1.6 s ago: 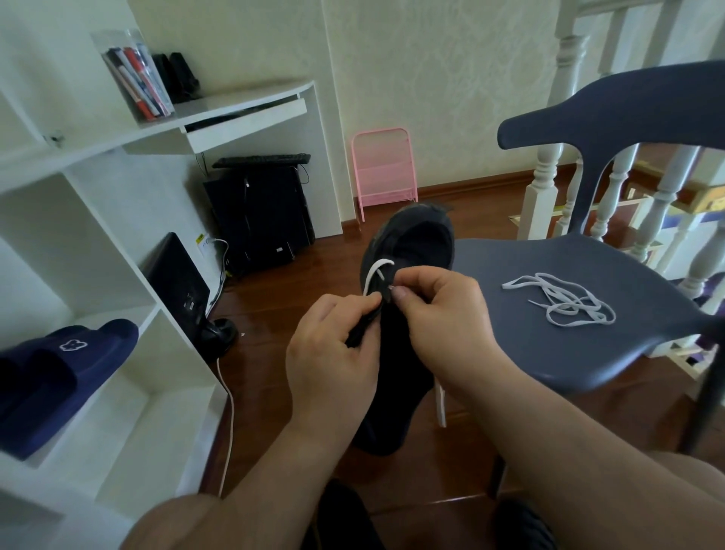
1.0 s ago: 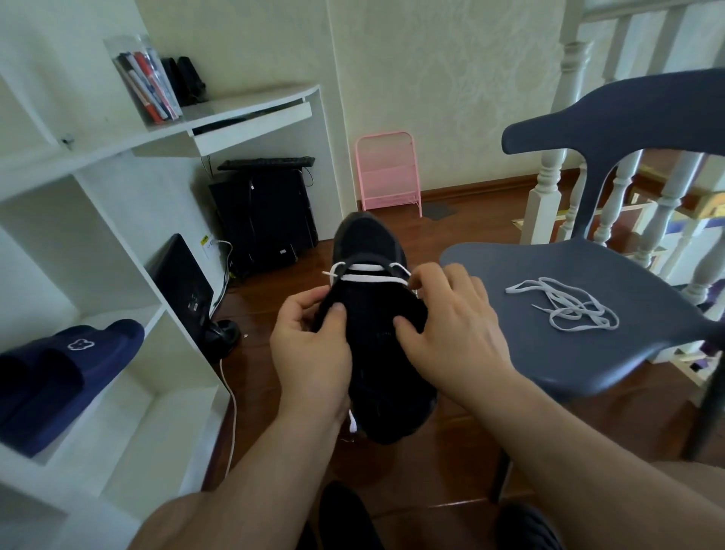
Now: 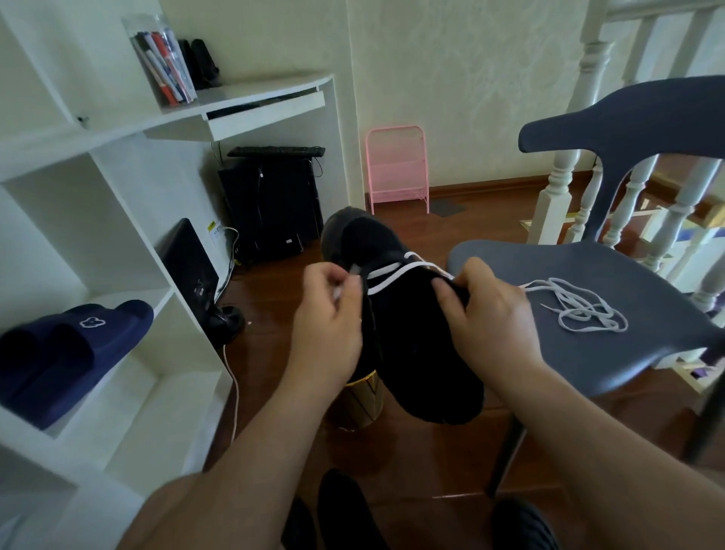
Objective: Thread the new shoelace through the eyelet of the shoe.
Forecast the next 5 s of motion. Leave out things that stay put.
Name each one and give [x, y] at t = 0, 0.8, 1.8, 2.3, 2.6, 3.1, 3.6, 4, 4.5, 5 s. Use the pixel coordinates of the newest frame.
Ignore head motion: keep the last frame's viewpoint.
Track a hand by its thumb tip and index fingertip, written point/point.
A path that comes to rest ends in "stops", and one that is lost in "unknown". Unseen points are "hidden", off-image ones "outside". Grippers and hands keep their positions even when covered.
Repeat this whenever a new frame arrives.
black shoe: [402, 318] [410, 317] [423, 309] [413, 319] [434, 307] [431, 344] [454, 352] [433, 376] [422, 371] [426, 375]
white shoelace: [391, 274] [390, 274] [381, 271] [398, 271] [389, 274] [371, 284] [402, 307] [387, 423] [368, 420] [373, 430]
left hand: [350, 276]/[352, 278] [359, 282]/[371, 293] [301, 270]/[312, 271] [370, 288]/[376, 282] [301, 278]/[311, 277] [248, 255]/[273, 266] [268, 269]/[288, 220] [405, 294]/[402, 264] [419, 303]/[401, 260] [424, 316]/[425, 282]
right hand: [439, 282]/[462, 298] [450, 278]/[470, 297] [463, 272]/[480, 288] [451, 282]/[443, 278] [478, 265]/[473, 267] [455, 288]/[435, 298] [473, 288]/[461, 297] [441, 304]/[427, 316] [435, 304]/[411, 315] [424, 304]/[415, 301]

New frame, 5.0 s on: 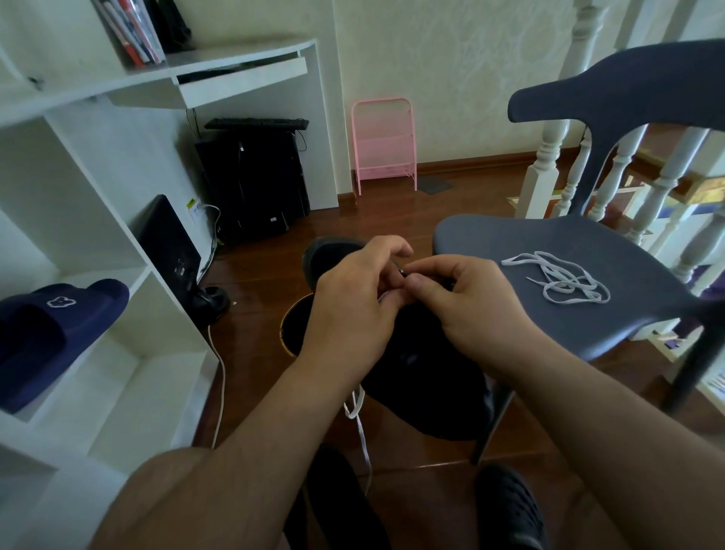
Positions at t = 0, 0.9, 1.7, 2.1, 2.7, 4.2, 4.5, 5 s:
black shoe: [410, 346] [421, 284] [378, 292] [351, 295] [347, 284] [394, 340] [409, 358] [409, 351]
white shoelace: [356, 403] [408, 240] [381, 245] [360, 247] [365, 246] [432, 282] [389, 295] [394, 288]
left hand: [409, 287]/[409, 250] [390, 278]/[390, 283] [331, 258]/[340, 259] [304, 252]/[310, 255] [294, 247]/[299, 245] [360, 286]/[368, 281] [379, 293]/[388, 288] [386, 290]/[390, 287]
right hand: [408, 274]/[399, 272] [473, 228]/[453, 248] [414, 261]/[413, 268] [430, 296]/[419, 288] [454, 308]/[469, 318] [440, 234]/[433, 219] [391, 287]/[395, 291] [395, 280]/[399, 288]

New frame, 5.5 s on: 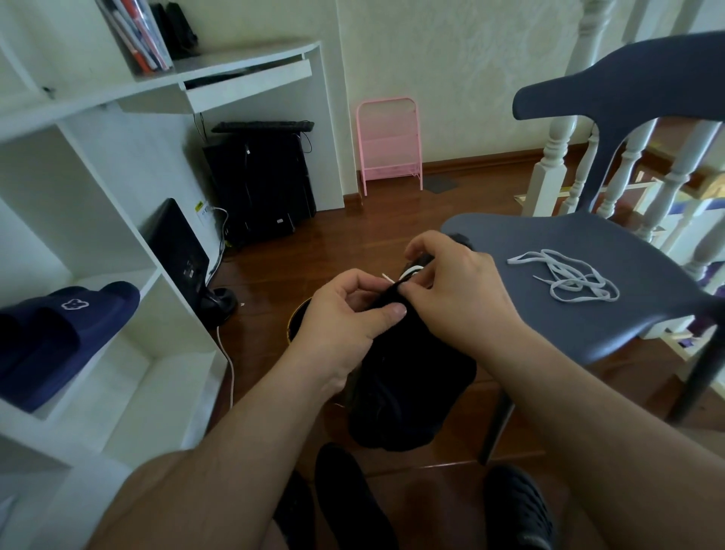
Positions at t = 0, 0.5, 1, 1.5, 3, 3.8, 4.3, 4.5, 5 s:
black shoe: [412, 346] [385, 298] [423, 267] [406, 280] [414, 299] [395, 326] [396, 320] [400, 300] [409, 285]
white shoelace: [408, 273] [382, 249] [398, 247] [389, 255] [373, 235] [375, 288] [346, 271] [353, 258] [377, 232]
left hand: [400, 312]/[392, 290] [362, 278]/[340, 247] [247, 248]/[244, 233] [355, 262]/[361, 290] [269, 250]/[269, 200] [394, 286]/[398, 276] [272, 242]/[277, 243] [284, 240]/[285, 257] [389, 270]/[382, 269]
right hand: [406, 281]/[405, 261] [422, 281]/[444, 288] [466, 236]/[465, 256] [448, 246]/[447, 259] [456, 261]/[436, 268] [425, 275]/[397, 279] [441, 265]/[412, 267] [451, 253]/[421, 251] [454, 251]/[425, 245]

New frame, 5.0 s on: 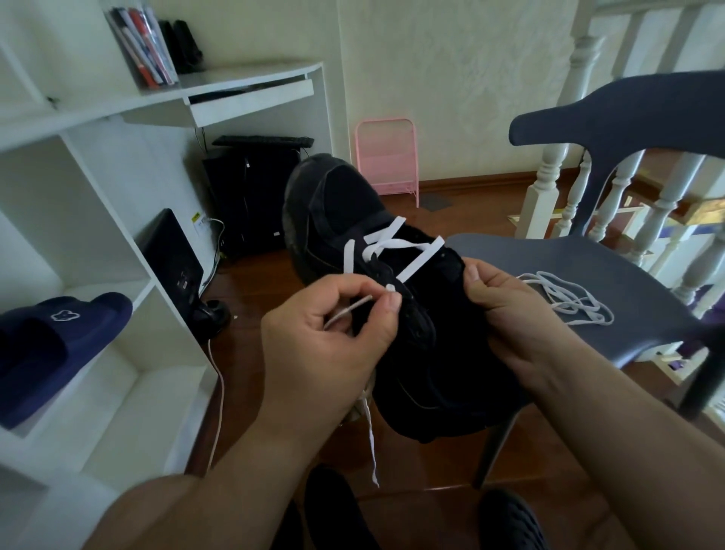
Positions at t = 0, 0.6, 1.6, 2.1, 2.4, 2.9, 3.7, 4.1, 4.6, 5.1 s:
black shoe: [410, 306] [401, 333] [413, 357] [427, 374] [408, 363] [414, 355] [407, 366] [408, 360] [413, 374] [415, 376]
white shoelace: [383, 255] [363, 272] [379, 288] [399, 299] [364, 311] [381, 285] [374, 298] [359, 440] [388, 317] [352, 422]
left hand: [393, 294]/[387, 292] [316, 244]/[341, 249] [378, 324]/[402, 327] [406, 334]/[407, 321] [400, 306]/[408, 294] [360, 284]/[377, 246] [393, 323]/[388, 293] [391, 322]/[393, 285] [399, 329]/[395, 292] [400, 318]/[402, 297]
right hand: [456, 274]/[426, 266] [443, 280]/[410, 286] [443, 286]/[416, 295] [442, 301]/[427, 288] [421, 311]/[398, 274] [443, 317]/[457, 302] [431, 323]/[431, 322] [425, 314]/[419, 321] [430, 319]/[417, 328] [438, 317]/[415, 320]

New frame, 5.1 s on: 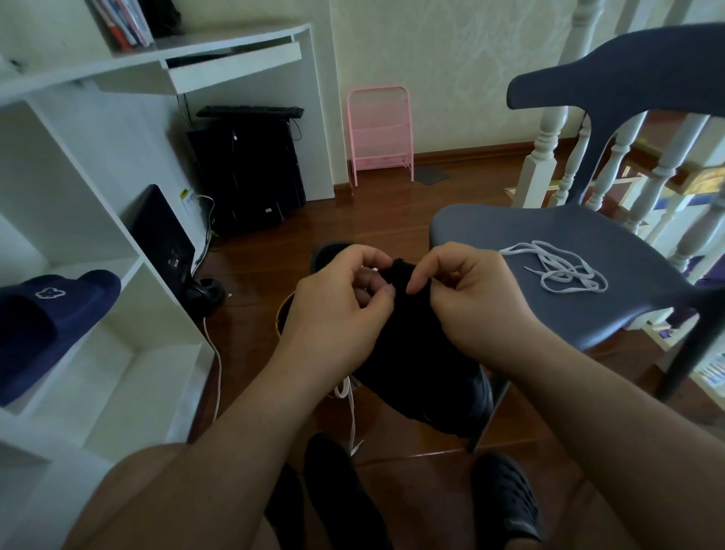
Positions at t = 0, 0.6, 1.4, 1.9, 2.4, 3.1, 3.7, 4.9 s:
black shoe: [408, 342] [410, 329] [406, 333] [405, 341] [403, 330] [389, 254] [370, 251] [373, 337]
white shoelace: [344, 389] [369, 303] [386, 282] [346, 424] [392, 266] [383, 214] [373, 219] [419, 308]
left hand: [391, 285]/[394, 264] [362, 265]/[365, 215] [403, 276]/[387, 223] [410, 291]/[396, 227] [403, 270]/[383, 250] [356, 261]/[354, 263] [324, 246]/[326, 266] [350, 288]/[356, 286]
right hand: [431, 284]/[407, 286] [430, 266]/[425, 249] [421, 268]/[406, 268] [413, 279]/[401, 281] [423, 262]/[409, 263] [438, 236]/[436, 232] [439, 258]/[422, 243] [464, 218]/[457, 240]

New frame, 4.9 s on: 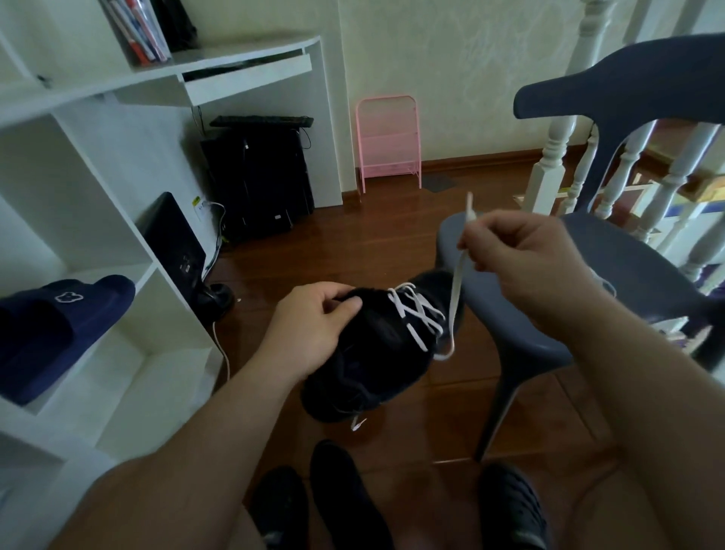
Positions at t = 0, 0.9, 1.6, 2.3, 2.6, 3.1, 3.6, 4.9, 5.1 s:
black shoe: [379, 344] [426, 371] [425, 376] [421, 371] [404, 306] [410, 273] [407, 265] [406, 297] [414, 271]
white shoelace: [425, 315] [463, 340] [407, 312] [402, 274] [399, 258] [402, 238] [395, 244] [412, 293] [419, 276]
left hand: [357, 295]/[363, 293] [386, 322]/[406, 323] [404, 316]/[407, 321] [402, 314]/[397, 293] [367, 285]/[357, 271] [348, 277]/[359, 280] [318, 271]/[325, 275] [380, 307]/[375, 300] [358, 298]/[365, 310]
right hand: [469, 227]/[462, 249] [413, 289]/[412, 313] [413, 305]/[426, 327] [400, 298]/[416, 314] [424, 287]/[461, 301] [444, 258]/[473, 285] [456, 244]/[478, 272] [454, 271]/[441, 270] [465, 256]/[456, 255]

